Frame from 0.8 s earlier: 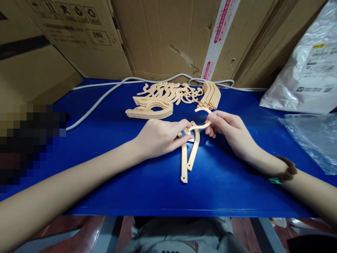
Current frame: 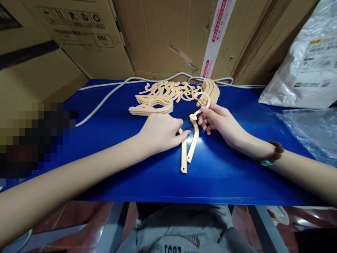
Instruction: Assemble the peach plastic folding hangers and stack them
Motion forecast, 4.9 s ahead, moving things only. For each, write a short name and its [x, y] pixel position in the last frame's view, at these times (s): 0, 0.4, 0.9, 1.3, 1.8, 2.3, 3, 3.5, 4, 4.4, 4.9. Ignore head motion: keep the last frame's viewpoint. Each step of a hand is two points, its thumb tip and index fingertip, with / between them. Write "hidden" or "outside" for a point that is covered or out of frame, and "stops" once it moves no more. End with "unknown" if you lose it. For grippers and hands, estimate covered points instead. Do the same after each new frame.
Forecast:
peach plastic hanger hook: [206, 103] [202, 98] [206, 96] [207, 96] [205, 98] [204, 99] [202, 100] [201, 99] [201, 101] [201, 103] [202, 105]
peach plastic hanger arm: [184, 150] [169, 137] [172, 131] [172, 132] [171, 125] [169, 123] [171, 121] [172, 119] [173, 119] [172, 120] [172, 123]
left hand: [188, 131]/[173, 133] [181, 128]/[178, 129] [182, 126]/[188, 115] [188, 128]/[184, 122] [188, 120]/[179, 125] [188, 120]/[183, 121] [189, 122]/[186, 124] [188, 120]/[189, 118] [189, 121]/[190, 121] [190, 123]/[190, 124] [190, 127]/[191, 125]
right hand: [199, 107]/[201, 115] [193, 99]/[197, 107] [201, 99]/[203, 104] [200, 99]/[202, 105] [200, 105]/[203, 90] [199, 105]/[197, 91] [199, 106]/[196, 92] [198, 107]/[197, 95] [198, 110]/[194, 95] [199, 112]/[193, 96] [199, 113]/[192, 97]

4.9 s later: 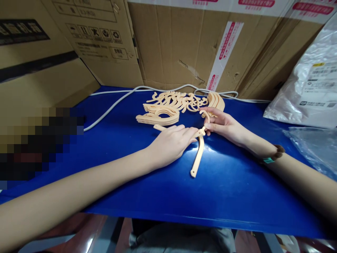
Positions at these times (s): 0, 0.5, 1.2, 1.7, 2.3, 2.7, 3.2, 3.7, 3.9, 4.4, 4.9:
peach plastic hanger hook: [208, 118] [208, 119] [209, 118] [208, 118] [207, 119] [208, 120] [208, 120] [207, 121] [207, 122] [196, 116] [197, 117]
peach plastic hanger arm: [178, 135] [178, 135] [178, 135] [177, 135] [176, 136] [177, 135] [176, 136] [173, 137] [171, 138] [168, 140] [173, 146]
peach plastic hanger arm: [200, 153] [200, 153] [200, 153] [200, 153] [200, 153] [200, 153] [200, 153] [200, 153] [200, 153] [200, 154] [214, 142]
left hand: [195, 139]/[195, 136] [195, 141]/[194, 136] [195, 140]/[196, 134] [194, 140]/[195, 136] [193, 139]/[194, 136] [194, 140]/[196, 136] [193, 140]/[195, 135] [192, 142]/[195, 133] [193, 142]/[192, 136] [193, 137]/[189, 133] [192, 131]/[190, 136]
right hand: [205, 126]/[198, 110] [204, 126]/[198, 111] [204, 126]/[198, 111] [203, 126]/[197, 110] [202, 127]/[195, 113] [203, 128]/[195, 112] [203, 128]/[195, 112] [200, 130]/[194, 115] [200, 131]/[194, 116] [196, 138]/[194, 118] [204, 140]/[199, 135]

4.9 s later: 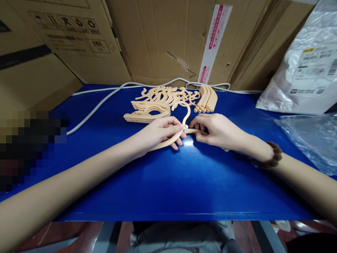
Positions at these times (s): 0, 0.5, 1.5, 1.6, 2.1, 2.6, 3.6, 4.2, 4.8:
left hand: [185, 126]/[182, 132] [185, 124]/[183, 125] [183, 122]/[184, 125] [183, 122]/[185, 127] [185, 121]/[189, 126] [185, 122]/[190, 124] [187, 126]/[190, 129] [186, 125]/[193, 125] [185, 125]/[192, 125]
right hand: [198, 134]/[192, 130] [193, 124]/[191, 125] [188, 129]/[191, 130] [186, 133]/[192, 133] [187, 133]/[185, 126] [187, 132]/[192, 132] [189, 129]/[199, 132] [187, 135]/[192, 129] [187, 137]/[200, 137]

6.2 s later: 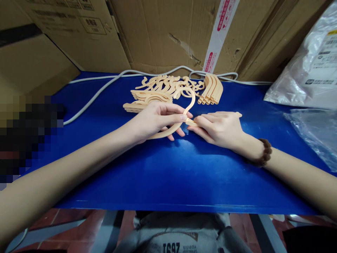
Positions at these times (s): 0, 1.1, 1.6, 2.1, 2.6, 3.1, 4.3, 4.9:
peach plastic hanger hook: [193, 98] [195, 97] [195, 99] [196, 99] [200, 104] [200, 103] [194, 100] [202, 98]
peach plastic hanger arm: [163, 134] [163, 133] [162, 134] [159, 133] [158, 128] [160, 128] [160, 130] [188, 130]
peach plastic hanger arm: [213, 124] [210, 125] [211, 126] [210, 126] [211, 124] [212, 121] [199, 103] [202, 89]
left hand: [188, 119]/[193, 117] [187, 117]/[190, 125] [186, 120]/[189, 129] [185, 126]/[191, 119] [182, 129]/[190, 115] [187, 128]/[180, 123] [189, 126]/[181, 124] [190, 134]/[187, 130]
right hand: [190, 127]/[200, 126] [188, 128]/[200, 127] [188, 127]/[200, 127] [188, 127]/[201, 129] [191, 131]/[198, 130] [190, 126]/[198, 126] [206, 117]/[192, 112] [211, 110]/[205, 105]

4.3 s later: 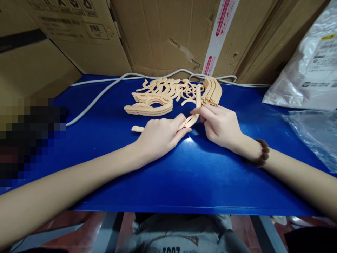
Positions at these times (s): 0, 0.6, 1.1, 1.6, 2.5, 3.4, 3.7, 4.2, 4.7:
peach plastic hanger hook: [194, 103] [201, 100] [201, 113] [200, 114] [199, 116] [202, 108] [201, 108] [202, 102] [202, 101]
peach plastic hanger arm: [161, 131] [188, 132] [194, 128] [195, 131] [200, 133] [199, 132] [200, 129] [201, 125] [201, 124]
peach plastic hanger arm: [199, 105] [202, 92] [200, 109] [200, 112] [200, 113] [205, 105] [204, 105] [207, 98] [206, 96]
small peach plastic hanger end piece: hidden hidden hidden hidden [149, 85] [170, 86] [178, 120] stops
left hand: [189, 128]/[181, 126] [190, 135]/[187, 132] [190, 130]/[185, 128] [187, 130]/[186, 130] [154, 87]/[150, 75] [164, 98]/[171, 100] [180, 120]/[172, 127] [179, 120]/[173, 126] [178, 118]/[173, 127]
right hand: [206, 119]/[192, 114] [210, 112]/[205, 107] [205, 114]/[200, 109] [204, 116]/[199, 113] [187, 136]/[193, 127] [188, 133]/[189, 128] [188, 132]/[190, 126] [192, 128]/[195, 125] [191, 127]/[191, 120]

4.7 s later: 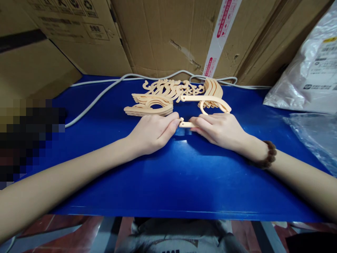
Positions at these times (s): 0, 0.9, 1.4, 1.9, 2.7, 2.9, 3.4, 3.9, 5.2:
peach plastic hanger hook: [203, 103] [201, 104] [201, 105] [199, 106] [197, 109] [197, 108] [197, 109] [197, 109] [197, 114]
peach plastic hanger arm: [207, 98] [205, 98] [205, 100] [204, 102] [200, 105] [201, 104] [201, 103] [201, 102] [197, 109]
small peach plastic hanger end piece: [177, 121] [174, 126] [174, 125] [175, 126] [175, 128] [174, 128] [174, 130] stops
left hand: [178, 120]/[173, 129] [183, 132]/[170, 129] [181, 129]/[166, 124] [180, 129]/[166, 124] [181, 132]/[164, 127] [180, 132]/[164, 128] [177, 132]/[163, 130] [178, 133]/[163, 131] [182, 133]/[172, 133]
right hand: [192, 129]/[192, 122] [189, 130]/[191, 124] [190, 130]/[192, 125] [192, 130]/[191, 125] [190, 132]/[188, 128] [190, 133]/[189, 127] [188, 135]/[189, 129] [189, 134]/[190, 128] [202, 114]/[202, 117]

